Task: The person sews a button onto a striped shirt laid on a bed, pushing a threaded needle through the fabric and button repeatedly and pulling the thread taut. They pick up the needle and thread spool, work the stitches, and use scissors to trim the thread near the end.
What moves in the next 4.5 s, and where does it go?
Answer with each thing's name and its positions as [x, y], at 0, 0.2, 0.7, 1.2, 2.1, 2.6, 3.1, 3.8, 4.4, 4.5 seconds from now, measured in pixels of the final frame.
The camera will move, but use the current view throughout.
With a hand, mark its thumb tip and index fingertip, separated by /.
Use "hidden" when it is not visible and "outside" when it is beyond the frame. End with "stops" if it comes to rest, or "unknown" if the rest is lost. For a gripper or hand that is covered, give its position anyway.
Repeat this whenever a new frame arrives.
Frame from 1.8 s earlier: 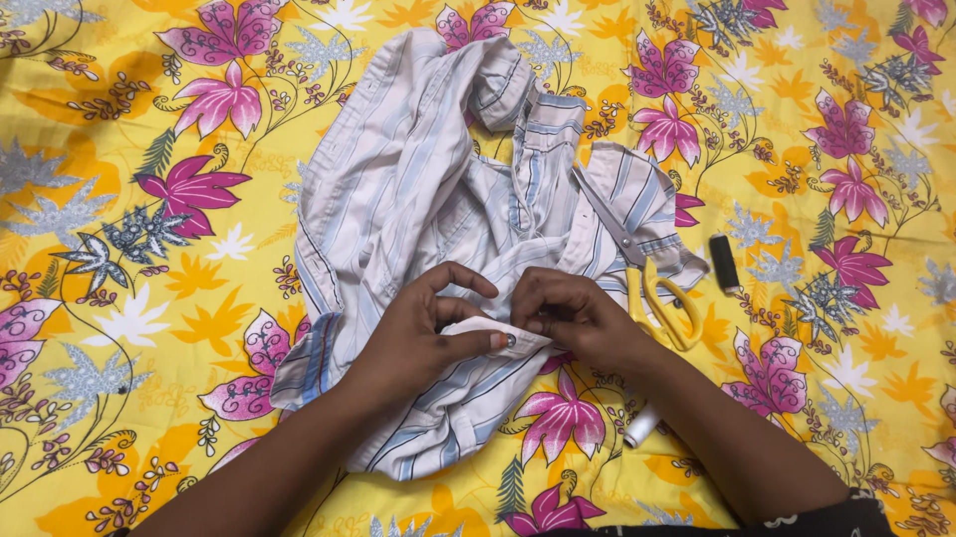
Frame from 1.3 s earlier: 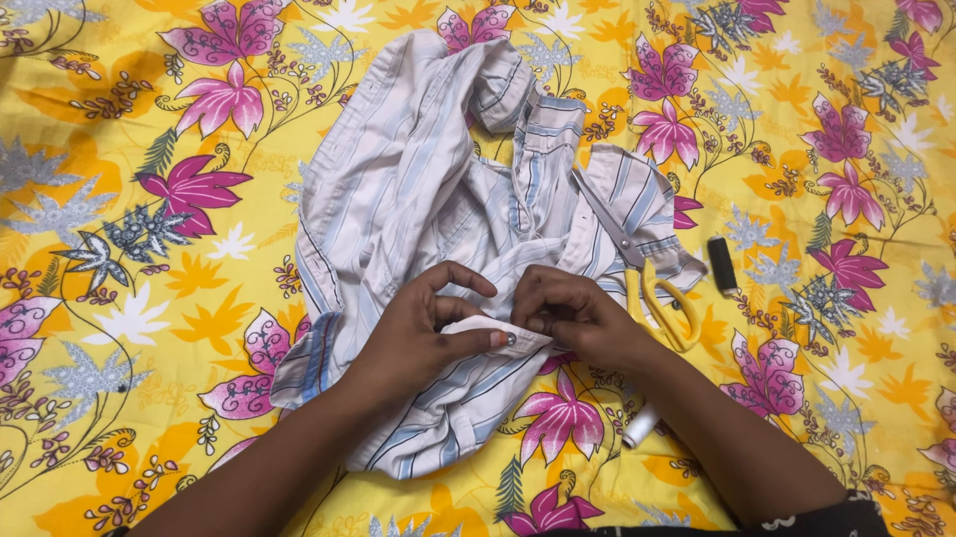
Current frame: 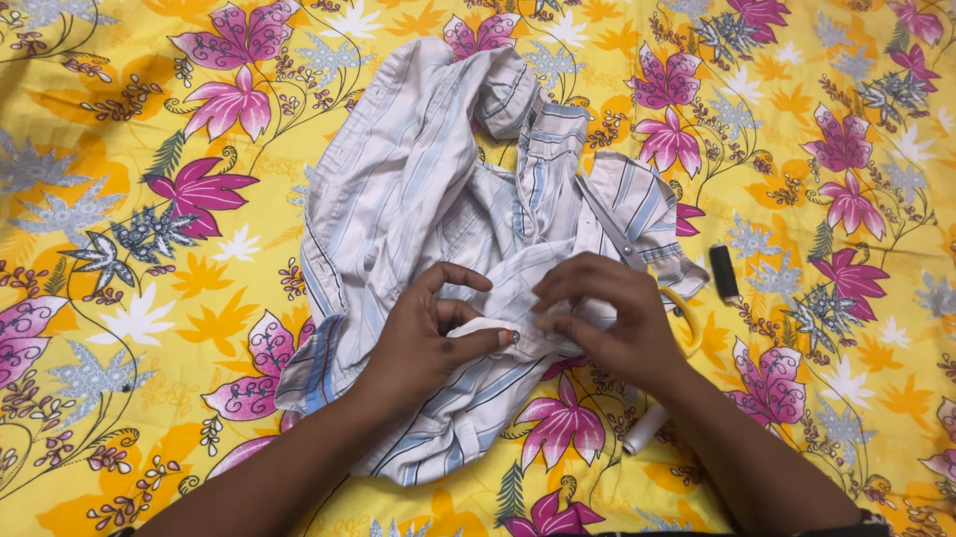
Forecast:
small dark button: [514, 337] [510, 336] [507, 335] [506, 334] [511, 332] [509, 324] [514, 332] [519, 321] [517, 309] [517, 309]
threaded sewing needle: [516, 338] [515, 339] [604, 283] [550, 312] [624, 333] [634, 243] [552, 320] [529, 329] [526, 319] [525, 317]
left hand: [510, 340]/[492, 291] [505, 338]/[482, 284] [503, 337]/[480, 288] [502, 339]/[479, 288] [506, 337]/[489, 293] [500, 333]/[492, 300] [503, 336]/[501, 337] [507, 328]/[503, 320] [506, 317]/[504, 307] [508, 318]/[505, 305]
right hand: [549, 323]/[545, 307] [527, 350]/[521, 337] [611, 291]/[613, 291] [555, 330]/[561, 312] [641, 346]/[639, 334] [646, 246]/[645, 240] [575, 328]/[558, 322] [549, 345]/[551, 333] [539, 333]/[545, 324] [538, 334]/[544, 324]

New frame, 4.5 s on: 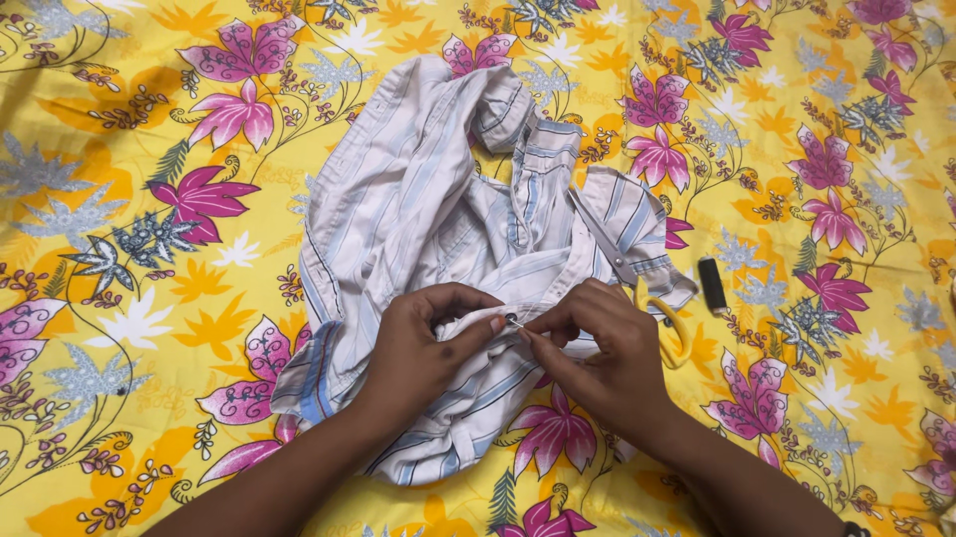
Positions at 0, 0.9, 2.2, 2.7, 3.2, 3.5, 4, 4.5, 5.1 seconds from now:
small dark button: [511, 318] hidden hidden hidden hidden hidden [520, 347] [522, 354] [510, 334]
threaded sewing needle: [518, 325] [516, 320] [537, 296] [605, 244] [559, 249] [560, 282] [568, 261] [533, 278] [573, 242]
left hand: [502, 326]/[499, 314] [486, 318]/[486, 301] [511, 342]/[523, 327] [518, 351]/[528, 336] [510, 353]/[523, 340] [508, 351]/[522, 340] [511, 350]/[514, 338] [509, 360]/[516, 346] [498, 341]/[504, 326]
right hand: [531, 341]/[537, 332] [520, 330]/[539, 309] [550, 305]/[540, 297] [614, 247]/[612, 252] [576, 262]/[570, 253] [571, 281]/[572, 280] [566, 265]/[576, 265] [538, 301]/[545, 284] [576, 241]/[578, 242]

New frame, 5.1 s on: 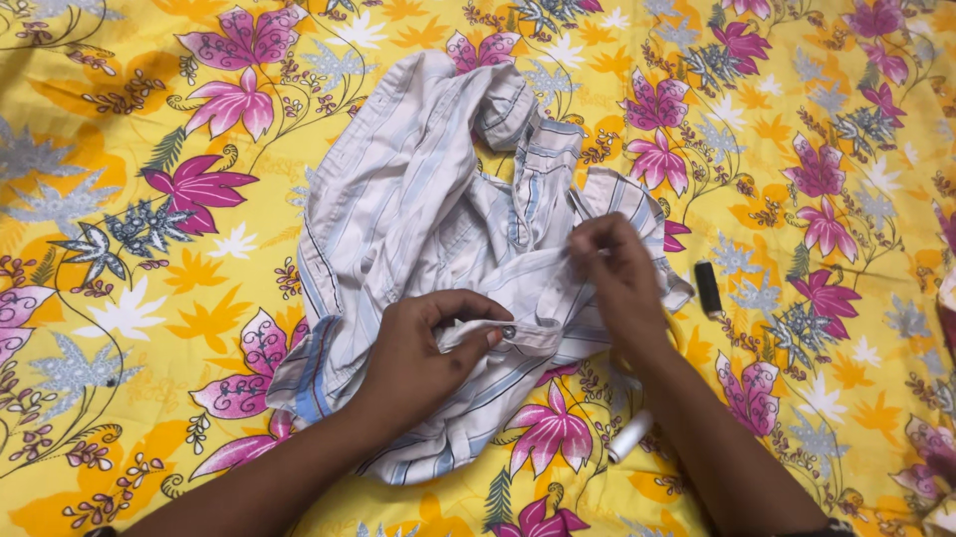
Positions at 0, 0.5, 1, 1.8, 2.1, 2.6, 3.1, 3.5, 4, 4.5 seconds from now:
threaded sewing needle: [572, 242] [536, 337] [505, 422] [523, 338] [521, 339] [515, 337] stops
left hand: [496, 339]/[502, 324] [472, 325]/[481, 308] [481, 295]/[474, 279] [505, 338]/[510, 307] [504, 337]/[510, 306] [504, 336]/[509, 303] [498, 333]/[506, 301] [497, 331]/[504, 298] [498, 330]/[503, 300] [500, 331]/[505, 307]
right hand: [576, 241]/[577, 242] [544, 347]/[549, 338] [526, 447]/[518, 419] [541, 351]/[534, 338] [538, 354]/[531, 341] [534, 350]/[525, 338] [529, 344]/[523, 334] [530, 347]/[523, 335] [530, 345]/[521, 335] [523, 341]/[523, 338]

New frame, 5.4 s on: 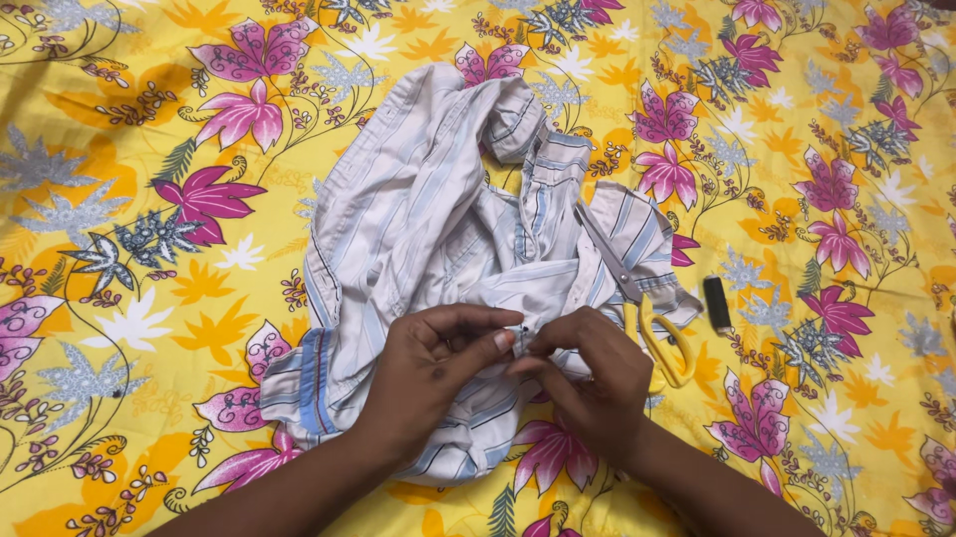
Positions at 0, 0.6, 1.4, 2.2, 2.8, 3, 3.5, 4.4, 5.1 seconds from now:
threaded sewing needle: [521, 348] [516, 345] [536, 367] [505, 354] [547, 298] [542, 272] [521, 320] [541, 321] [490, 338]
left hand: [502, 342]/[516, 325] [491, 332]/[511, 316] [481, 319]/[481, 306] [498, 330]/[498, 323] [493, 351]/[526, 332] [494, 341]/[513, 330] [487, 356]/[520, 338] [480, 310]/[494, 300] [486, 322]/[500, 311]
right hand: [515, 360]/[540, 347] [527, 371]/[545, 349] [549, 383]/[551, 371] [510, 371]/[518, 372] [554, 308]/[566, 304] [543, 278]/[551, 278] [535, 324]/[531, 312] [546, 332]/[566, 315] [492, 343]/[515, 338]

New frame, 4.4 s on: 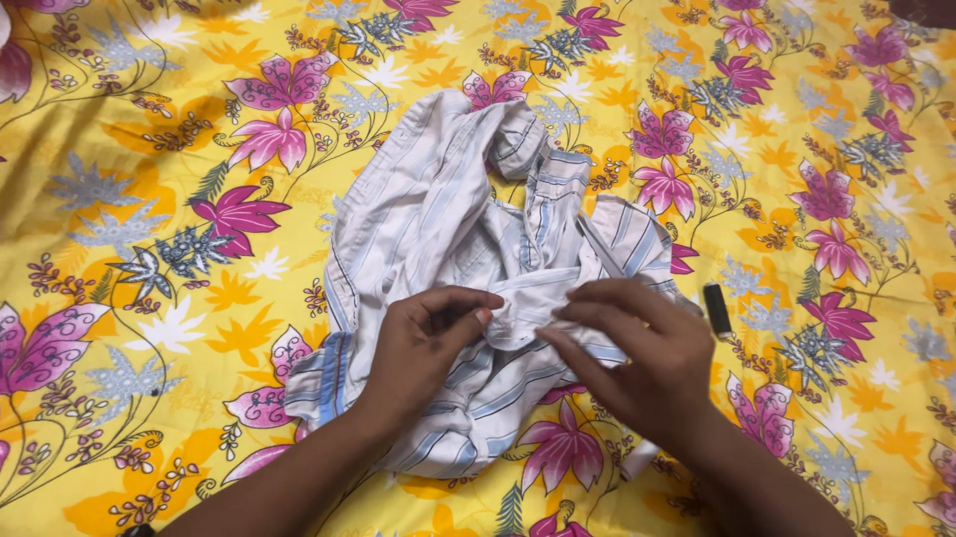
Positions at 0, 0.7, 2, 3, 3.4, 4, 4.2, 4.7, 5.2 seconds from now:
threaded sewing needle: [544, 322] [497, 340] [559, 278] [597, 235] [590, 234] [573, 246] [558, 257] [534, 344] [526, 352]
left hand: [487, 316]/[500, 306] [493, 327]/[506, 317] [511, 348]/[522, 338] [511, 347]/[520, 335] [519, 370]/[529, 339] [512, 364]/[519, 339] [512, 362]/[520, 336] [506, 341]/[505, 311] [508, 344]/[514, 323]
right hand: [548, 333]/[567, 317] [498, 345]/[520, 339] [565, 280]/[569, 273] [598, 238]/[616, 251] [591, 239]/[603, 261] [567, 248]/[584, 250] [565, 268]/[563, 247] [550, 337]/[545, 333] [538, 362]/[541, 355]

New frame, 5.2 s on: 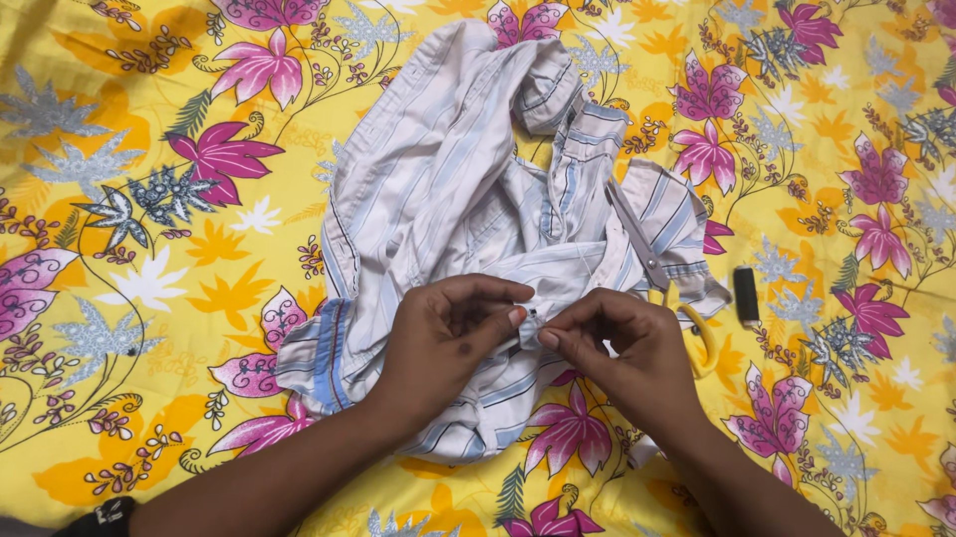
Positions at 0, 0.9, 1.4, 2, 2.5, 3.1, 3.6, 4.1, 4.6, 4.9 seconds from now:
threaded sewing needle: [538, 328] [535, 328] [531, 329] [530, 322] [527, 330] [520, 334] [535, 323] [546, 331] [569, 291] [538, 349]
left hand: [522, 321]/[529, 298] [521, 321]/[531, 300] [519, 316]/[529, 296] [517, 314]/[528, 296] [523, 318]/[530, 303] [513, 307]/[523, 292] [529, 334]/[533, 303] [521, 323]/[526, 299] [521, 338]/[536, 312] [525, 342]/[539, 312]
right hand: [550, 340]/[554, 332] [547, 337]/[545, 330] [548, 340]/[541, 326] [544, 332]/[538, 323] [537, 333]/[539, 329] [539, 346]/[535, 324] [549, 333]/[563, 286] [557, 340]/[564, 323] [575, 298]/[584, 290] [549, 365]/[554, 348]

